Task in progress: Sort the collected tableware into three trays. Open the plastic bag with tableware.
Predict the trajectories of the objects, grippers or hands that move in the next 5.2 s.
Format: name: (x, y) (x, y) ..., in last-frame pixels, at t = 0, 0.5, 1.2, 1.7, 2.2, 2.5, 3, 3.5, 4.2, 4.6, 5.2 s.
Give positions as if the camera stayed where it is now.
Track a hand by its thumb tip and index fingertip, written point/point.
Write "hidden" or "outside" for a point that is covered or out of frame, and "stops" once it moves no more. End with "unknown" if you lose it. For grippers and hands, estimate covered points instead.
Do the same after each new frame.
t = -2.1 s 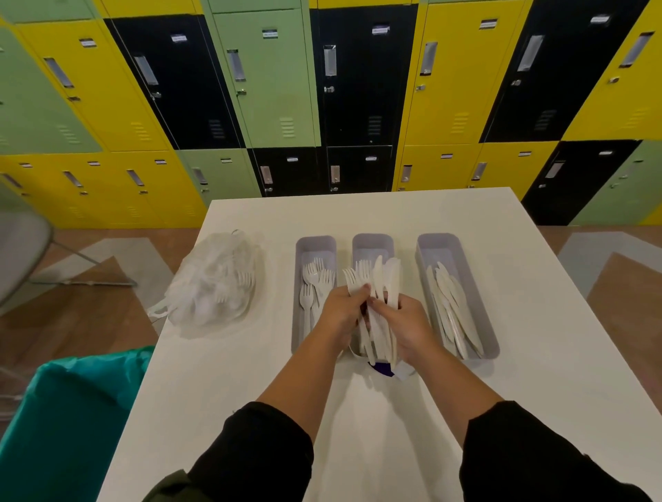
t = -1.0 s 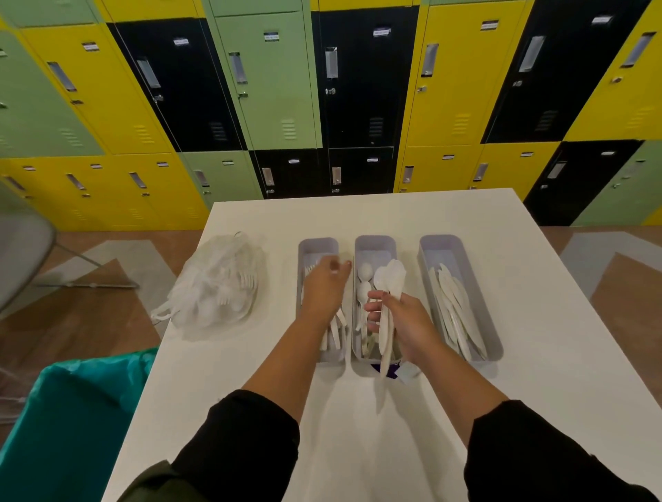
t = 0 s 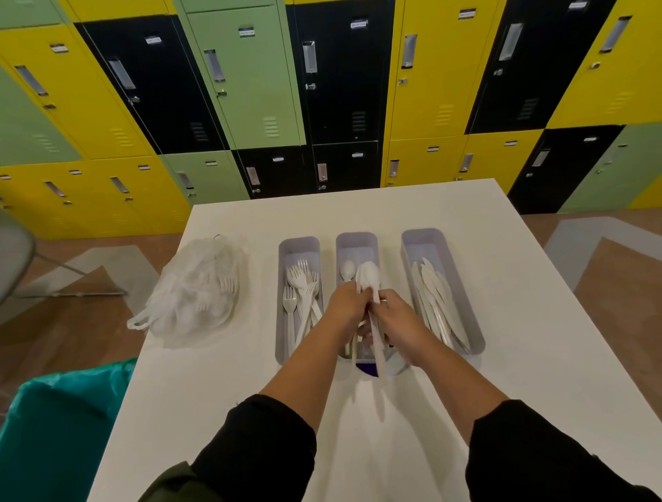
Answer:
translucent white plastic bag of cutlery: (193, 289) (193, 289) (193, 289) (193, 289) (193, 289) (193, 289) (193, 289) (193, 273) (172, 307) (192, 354) outside
bunch of white plastic cutlery: (370, 306) (395, 309) (403, 288) hidden hidden hidden hidden hidden hidden hidden hidden
left hand: (368, 289)/(373, 300) (386, 284)/(393, 287) (381, 269)/(379, 263) (330, 302)/(327, 291) (304, 320)/(315, 322) (261, 297)/(258, 276) (197, 285)/(156, 271) (194, 287)/(177, 283) (142, 299)/(156, 306) (169, 320)/(180, 334) (362, 475)/(365, 463)
right hand: (369, 299)/(364, 298) (437, 287)/(428, 286) (414, 301)/(405, 285) (376, 324)/(364, 301) (393, 335)/(383, 299) (358, 317)/(362, 283) (241, 307)/(242, 275) (199, 299)/(206, 269) (191, 300)/(197, 279) (207, 323)/(194, 298) (386, 469)/(379, 439)

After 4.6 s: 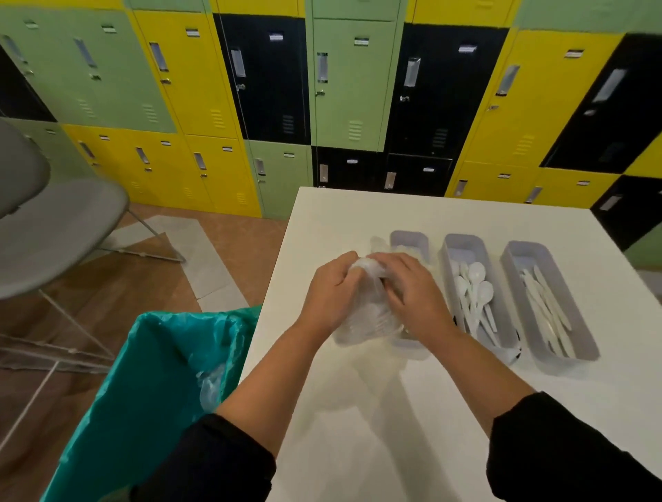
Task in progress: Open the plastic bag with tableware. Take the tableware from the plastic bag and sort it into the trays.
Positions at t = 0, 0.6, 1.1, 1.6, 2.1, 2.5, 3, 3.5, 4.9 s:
translucent white plastic bag of cutlery: (367, 302) (504, 449) (514, 470) (501, 457) (498, 463) (498, 460) (493, 455) (498, 463) (480, 441)
left hand: (359, 268)/(359, 283) (547, 426)/(525, 424) (553, 462)/(538, 444) (494, 452)/(492, 438) (530, 448)/(516, 445) (507, 428)/(519, 444) (442, 447)/(448, 455) (548, 491)/(542, 486) outside/(525, 420)
right hand: (379, 279)/(367, 256) (553, 432)/(529, 410) (547, 462)/(538, 437) (565, 451)/(569, 451) (552, 459)/(552, 466) (574, 463)/(568, 467) (636, 478)/(614, 464) (580, 490)/(574, 499) outside/(531, 418)

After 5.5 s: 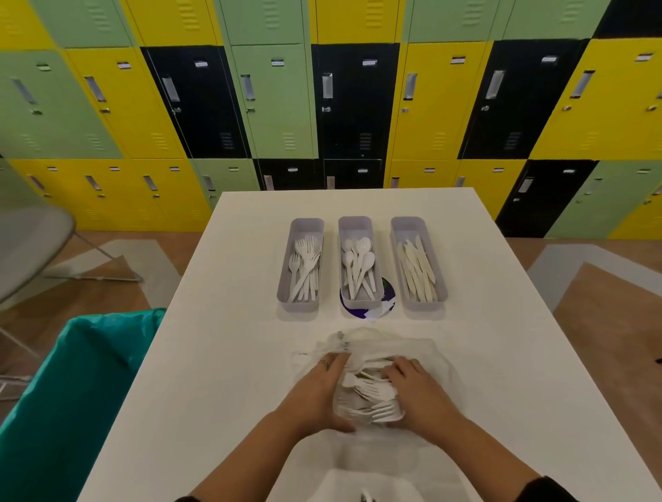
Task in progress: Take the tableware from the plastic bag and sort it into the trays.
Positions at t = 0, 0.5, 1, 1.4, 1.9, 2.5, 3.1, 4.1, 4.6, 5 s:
translucent white plastic bag of cutlery: (376, 391) (378, 401) (377, 401) (381, 409) (375, 404) stops
bunch of white plastic forks and spoons: (372, 393) (364, 402) (385, 390) (394, 362) (383, 339) (376, 296) (385, 292) stops
left hand: (361, 425)/(351, 344) (362, 430)/(352, 363) (330, 338)/(349, 355) (349, 327)/(376, 340) (379, 326)/(383, 312) (358, 281)/(369, 291) (330, 268)/(337, 273) (370, 284)/(367, 286) (365, 279)/(363, 289) (369, 278)/(362, 275)
right hand: (378, 418)/(375, 365) (372, 439)/(367, 385) (390, 419)/(376, 379) (385, 374)/(377, 345) (366, 338)/(363, 317) (359, 293)/(363, 278) (363, 288)/(369, 279) (361, 293)/(364, 281) stops

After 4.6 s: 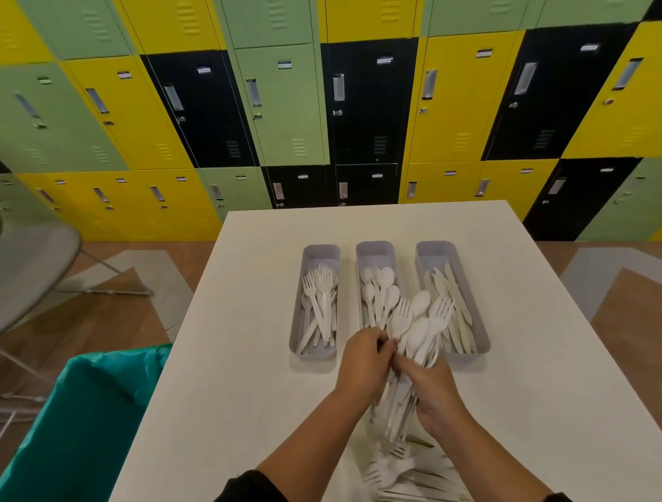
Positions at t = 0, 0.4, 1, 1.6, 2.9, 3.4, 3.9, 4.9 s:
bunch of white plastic forks and spoons: (414, 356) (412, 352) (419, 350) (426, 354) (439, 348) (453, 355) (451, 351) (468, 368)
left hand: (393, 333)/(391, 344) (398, 331)/(389, 325) (342, 299)/(343, 301) (405, 329)/(416, 340) (426, 324)/(426, 337) (381, 292)/(383, 297) (383, 283)/(377, 280) (427, 324)/(429, 333)
right hand: (388, 351)/(392, 335) (391, 348)/(393, 339) (396, 351)/(400, 332) (404, 347)/(407, 331) (419, 340)/(418, 333) (423, 344)/(422, 349) (425, 339)/(423, 340) (450, 338)/(448, 334)

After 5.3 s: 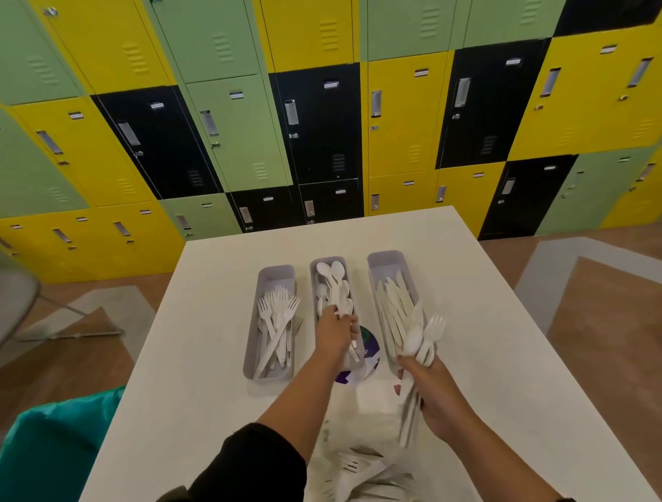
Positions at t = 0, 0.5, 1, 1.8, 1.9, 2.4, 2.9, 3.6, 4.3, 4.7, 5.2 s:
bunch of white plastic forks and spoons: (416, 371) (408, 362) (409, 358) (409, 364) (410, 363) (407, 364) (397, 346) (375, 366) (319, 350) (292, 331) (290, 323)
left hand: (342, 320)/(350, 310) (409, 344)/(406, 349) (378, 335)/(387, 356) (346, 315)/(341, 327) (341, 309)/(334, 319) (327, 317)/(333, 323) (408, 327)/(400, 333) (347, 317)/(342, 327) (288, 322)/(294, 322) (268, 293)/(265, 297) (263, 308)/(270, 315)
right hand: (395, 356)/(396, 344) (390, 342)/(389, 331) (383, 346)/(383, 333) (388, 341)/(387, 337) (388, 343)/(387, 336) (390, 342)/(381, 336) (379, 349)/(370, 343) (357, 348)/(344, 341) (299, 343)/(300, 329) (271, 301)/(256, 299) (271, 280)/(272, 273)

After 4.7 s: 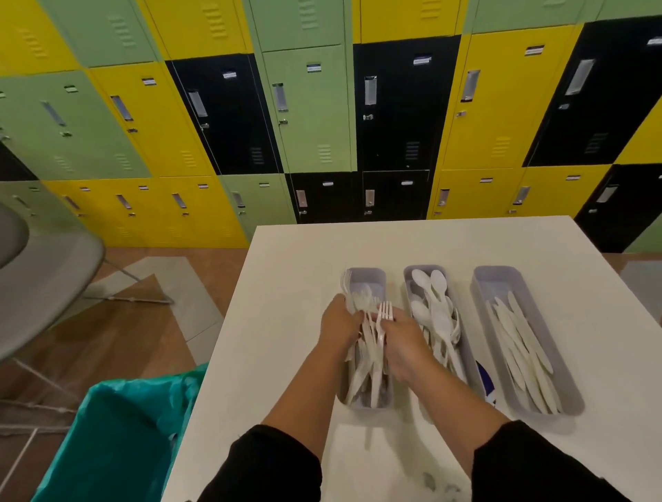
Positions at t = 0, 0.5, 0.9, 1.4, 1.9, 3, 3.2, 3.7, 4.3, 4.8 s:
translucent white plastic bag of cutlery: (434, 489) (434, 489) (434, 489) (434, 489) (455, 499) outside outside outside outside outside
bunch of white plastic forks and spoons: (372, 342) (369, 331) (360, 320) stops
left hand: (370, 306)/(362, 308) (361, 320)/(370, 330) (386, 339)/(387, 321) outside outside/(464, 491) outside/(451, 500) outside (436, 479)/outside (437, 452)/(459, 454) (564, 499)/(564, 496)
right hand: (374, 316)/(359, 311) (373, 290)/(370, 279) (397, 339)/(391, 323) (475, 478)/(469, 469) outside outside outside outside outside outside/(531, 488)

